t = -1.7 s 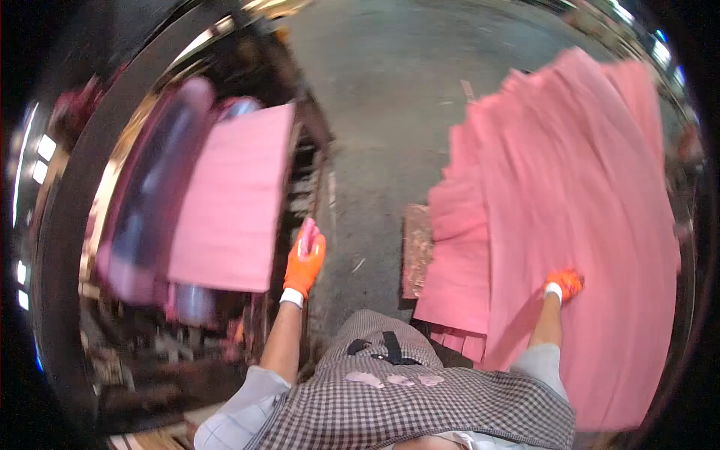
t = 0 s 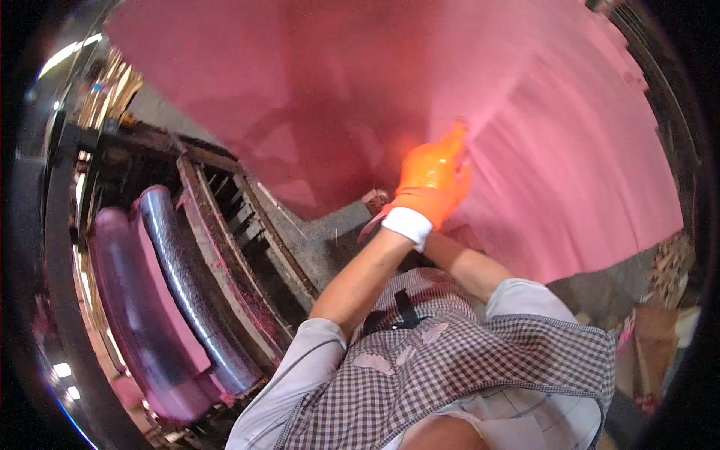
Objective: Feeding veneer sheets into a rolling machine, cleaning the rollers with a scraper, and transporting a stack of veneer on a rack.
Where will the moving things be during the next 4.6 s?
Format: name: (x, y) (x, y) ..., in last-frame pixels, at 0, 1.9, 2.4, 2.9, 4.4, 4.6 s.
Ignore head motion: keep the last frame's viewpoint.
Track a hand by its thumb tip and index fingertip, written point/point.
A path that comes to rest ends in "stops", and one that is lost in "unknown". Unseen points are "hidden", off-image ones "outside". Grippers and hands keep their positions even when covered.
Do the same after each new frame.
pink veneer sheet: (338, 96) (428, 94) hidden hidden hidden hidden
pink veneer sheet: (171, 298) (128, 205) (483, 49) (489, 55) (471, 91) (471, 91)
pink veneer sheet: hidden hidden (147, 311) (147, 311) (207, 118) (384, 67)
left hand: (465, 165)/(460, 128) (281, 224)/(287, 223) (431, 176)/(427, 137) unknown
right hand: (387, 209)/(380, 204) (339, 244)/(345, 221) (582, 37)/(596, 23) (506, 119)/(518, 106) (355, 227)/(367, 208) (404, 208)/(404, 204)

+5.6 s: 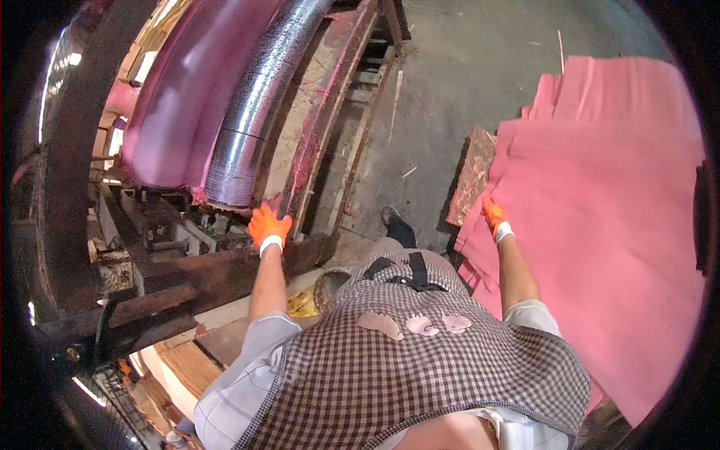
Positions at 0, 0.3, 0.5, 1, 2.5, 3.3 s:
glue-coated scraper with orange handle: (273, 207) (267, 212) (267, 202) (279, 114) (257, 73) (220, 28)
left hand: (282, 222)/(260, 208) (276, 239)/(269, 219) (272, 224)/(271, 208) (285, 119)/(281, 113) (87, 128)/(65, 138) unknown
right hand: (479, 199)/(478, 199) (470, 216)/(471, 214) (452, 198)/(453, 200) (318, 108)/(319, 135) (278, 79)/(281, 78) (226, 31)/(226, 34)

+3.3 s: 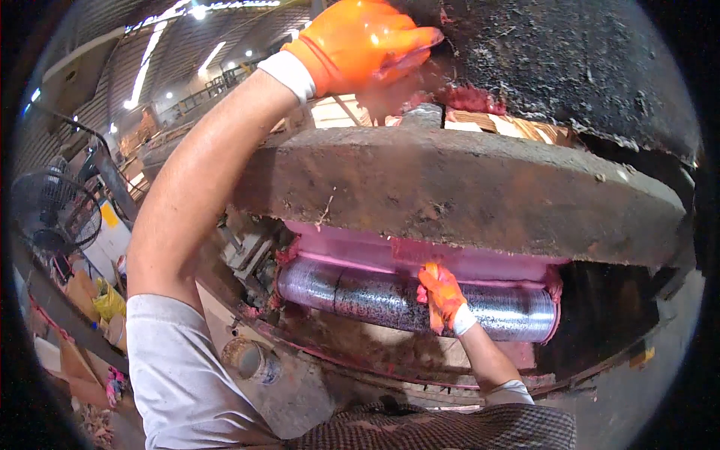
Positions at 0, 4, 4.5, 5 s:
glue-coated scraper with orange handle: (423, 264) (502, 291) (489, 315) (459, 344)
right hand: (419, 274)/(419, 272) (498, 324)/(502, 319) (495, 342)/(500, 342) (453, 382)/(458, 374)

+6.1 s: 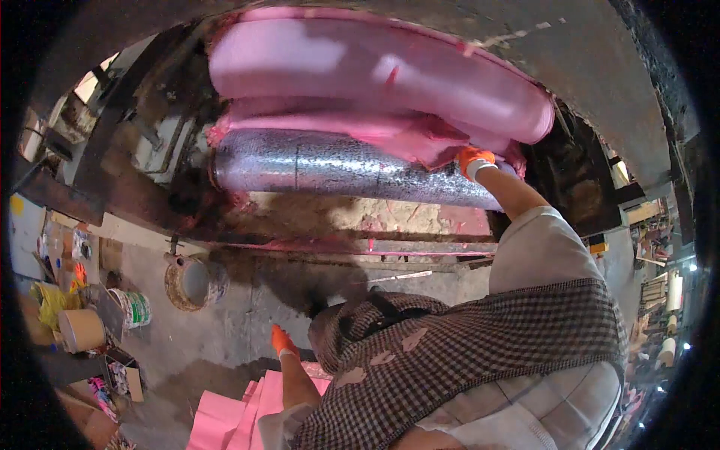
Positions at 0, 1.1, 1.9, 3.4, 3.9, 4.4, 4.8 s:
glue-coated scraper with orange handle: (428, 144) (482, 196) (312, 157) (442, 174) (294, 135) (313, 179) (295, 230)
left hand: (274, 323)/(279, 324) (263, 333)/(268, 334) (245, 340)/(251, 342) (200, 328)/(205, 332) (209, 299)/(212, 304) (244, 251)/(253, 254) (247, 273)/(255, 277)
right hand: (470, 162)/(468, 157) (475, 236)/(475, 235) (342, 169)/(341, 163) (379, 223)/(391, 209) (283, 181)/(282, 185) (295, 199)/(284, 212) (260, 247)/(267, 236)

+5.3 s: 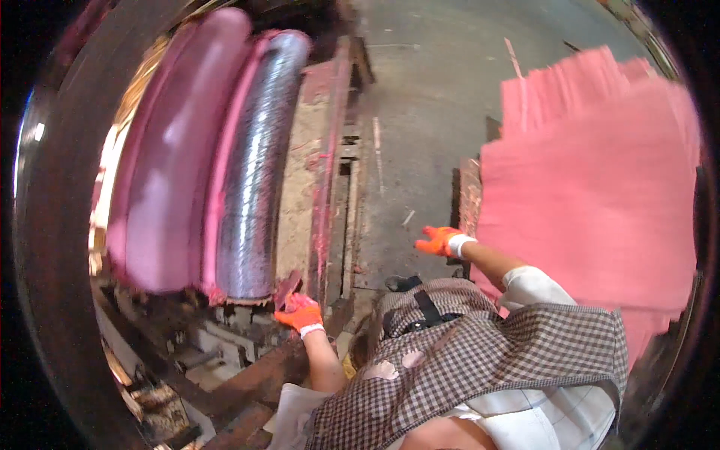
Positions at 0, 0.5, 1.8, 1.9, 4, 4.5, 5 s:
pink veneer sheet with small knots: hidden hidden (304, 167) (304, 167) (622, 194) (608, 178) (608, 178)
left hand: (275, 306)/(285, 289) (372, 274)/(372, 277) (319, 285)/(326, 281) (313, 286)/(321, 282) (382, 245)/(379, 238) (358, 314)/(362, 317) (373, 283)/(374, 282)
right hand: (423, 245)/(430, 229) (507, 275)/(507, 270) (473, 250)/(476, 253) (471, 251)/(475, 253) (589, 246)/(601, 241) (575, 258)/(584, 254) (514, 284)/(517, 278)

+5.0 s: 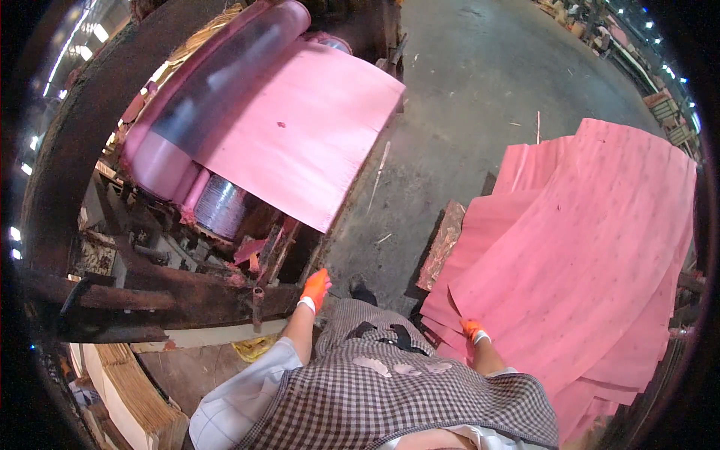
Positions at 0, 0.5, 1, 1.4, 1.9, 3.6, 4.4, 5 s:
pink veneer sheet with a split: (302, 133) (302, 133) (295, 113) (460, 100) (599, 297) (548, 246) hidden hidden
pink veneer sheet: hidden hidden hidden hidden hidden (304, 156) (590, 167) (602, 277)
left hand: (326, 270)/(328, 272) (253, 219)/(261, 221) (290, 199)/(301, 202) (458, 182)/(444, 184) (542, 354)/(560, 347) (255, 209)/(270, 206) (600, 283)/(611, 258) (371, 180)/(362, 163)
right hand: (461, 329)/(465, 325) (445, 290)/(449, 294) (374, 256)/(388, 250) (417, 234)/(428, 237) (468, 324)/(467, 324) (398, 260)/(406, 258) (558, 306)/(556, 308) (573, 314)/(575, 316)

